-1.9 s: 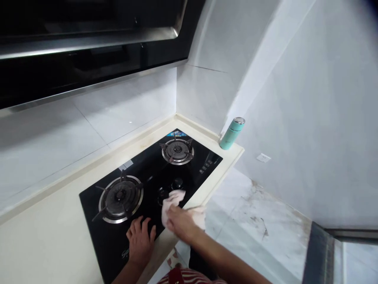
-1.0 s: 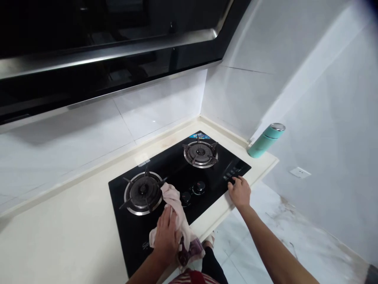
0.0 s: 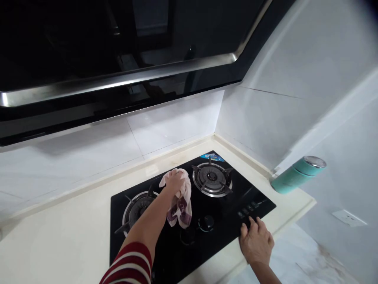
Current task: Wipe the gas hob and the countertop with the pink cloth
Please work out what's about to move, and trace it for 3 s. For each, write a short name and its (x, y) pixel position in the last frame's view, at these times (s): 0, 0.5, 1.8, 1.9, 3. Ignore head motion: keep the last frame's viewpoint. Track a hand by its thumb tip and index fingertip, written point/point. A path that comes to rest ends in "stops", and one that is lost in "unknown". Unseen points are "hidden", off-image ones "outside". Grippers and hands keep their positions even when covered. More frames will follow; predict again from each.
pink cloth: (179, 196) (167, 194) (191, 218) (191, 218) hidden
left hand: (184, 179)/(183, 174) (161, 179)/(157, 175) (200, 225)/(202, 209) (201, 226)/(202, 208) unknown

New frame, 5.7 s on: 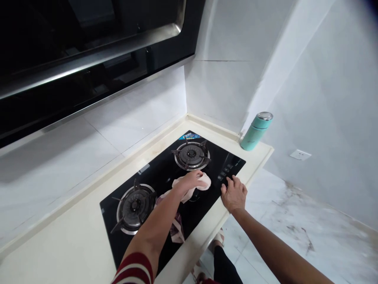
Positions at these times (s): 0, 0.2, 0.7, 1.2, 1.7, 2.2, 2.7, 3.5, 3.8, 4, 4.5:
pink cloth: (185, 193) (192, 187) (197, 198) (197, 202) (193, 217) (230, 180) (202, 225) (214, 223) (230, 189) (220, 201) outside
left hand: (206, 185)/(203, 176) (218, 189)/(215, 185) (224, 225)/(224, 220) (182, 241)/(183, 230) (184, 246)/(179, 223) (184, 241)/(180, 225) (185, 241)/(181, 226) (187, 244)/(179, 228) (165, 280)/(159, 265) outside/(143, 281) outside
right hand: (223, 185)/(226, 178) (224, 185)/(227, 178) (224, 183)/(225, 178) (200, 196)/(198, 188) (182, 237)/(182, 226) (225, 175)/(225, 168) (195, 227)/(188, 220) (208, 211)/(209, 203) (226, 185)/(229, 174) (214, 205)/(218, 190) outside

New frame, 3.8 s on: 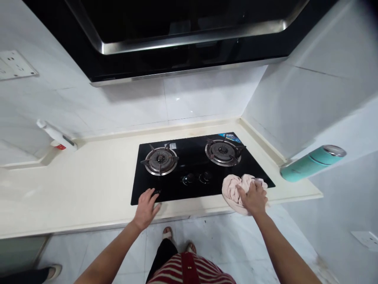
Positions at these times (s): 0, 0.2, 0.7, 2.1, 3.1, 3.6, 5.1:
pink cloth: (241, 192) (226, 194) (151, 214) hidden (142, 188) (147, 182) (136, 201)
left hand: (159, 204)/(159, 194) (146, 204)/(146, 195) (137, 203)/(139, 193) (119, 202)/(122, 198) (113, 202)/(116, 194) (155, 189)/(156, 178) (139, 205)/(143, 197)
right hand: (239, 185)/(249, 181) (219, 191)/(229, 185) (141, 214)/(143, 205) unknown

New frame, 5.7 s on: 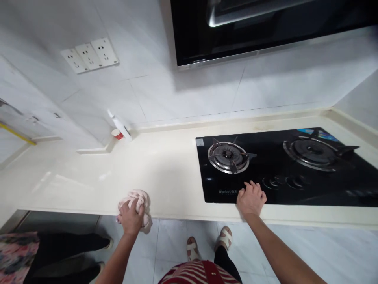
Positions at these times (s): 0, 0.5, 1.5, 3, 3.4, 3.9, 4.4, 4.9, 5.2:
pink cloth: (135, 209) (200, 214) (220, 184) (190, 215) (202, 218) (208, 217) (168, 214) (180, 212) (131, 217)
left hand: (142, 204)/(138, 199) (213, 222)/(212, 210) (158, 192)/(156, 184) (160, 193)/(157, 185) (160, 193)/(157, 185) (162, 194)/(159, 187) (167, 210)/(162, 199) (189, 215)/(184, 203) (138, 211)/(132, 205)
right hand: (242, 189)/(244, 183) (242, 188)/(243, 182) (213, 186)/(217, 174) (188, 218)/(180, 210) (200, 217)/(195, 211) (208, 216)/(202, 211) (171, 215)/(163, 198) (190, 196)/(186, 190) (187, 196)/(185, 190)

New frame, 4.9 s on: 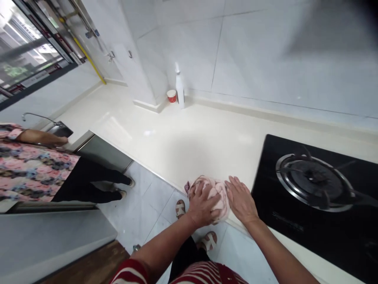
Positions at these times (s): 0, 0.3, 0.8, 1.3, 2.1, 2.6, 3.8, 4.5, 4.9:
pink cloth: (208, 199) (160, 176) (202, 211) (168, 168) (193, 150) (220, 172) (218, 153) (183, 151) (214, 170)
left hand: (218, 209)/(218, 194) (168, 175)/(164, 167) (207, 215)/(204, 203) (177, 162)/(176, 155) (203, 143)/(200, 131) (228, 178)/(238, 167) (231, 150)/(235, 138) (189, 141)/(184, 132) (223, 171)/(229, 158)
right hand: (227, 191)/(224, 182) (224, 190)/(223, 182) (224, 190)/(223, 182) (223, 189)/(222, 181) (227, 184)/(226, 177) (232, 183)/(231, 180) stops

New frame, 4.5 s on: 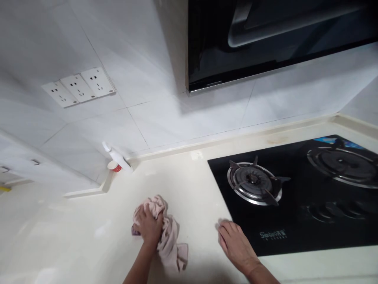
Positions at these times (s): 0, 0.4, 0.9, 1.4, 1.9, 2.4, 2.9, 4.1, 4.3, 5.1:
pink cloth: (159, 229) (200, 230) (199, 212) (201, 215) (199, 248) (159, 214) (153, 276) (196, 236) (203, 225) (222, 204)
left hand: (159, 212)/(149, 204) (207, 223)/(203, 205) (184, 193)/(185, 190) (213, 215)/(208, 198) (207, 259)/(205, 236) (156, 211)/(153, 203) (148, 264)/(147, 251) (180, 237)/(179, 222) (176, 223)/(177, 214) (176, 224)/(177, 215)
right hand: (222, 234)/(216, 229) (222, 234)/(217, 231) (222, 234)/(218, 230) (223, 234)/(218, 231) (223, 235)/(219, 233) (224, 237)/(220, 232) (223, 239)/(221, 233) (192, 260)/(187, 238) (205, 230)/(200, 221) (216, 198)/(214, 191)

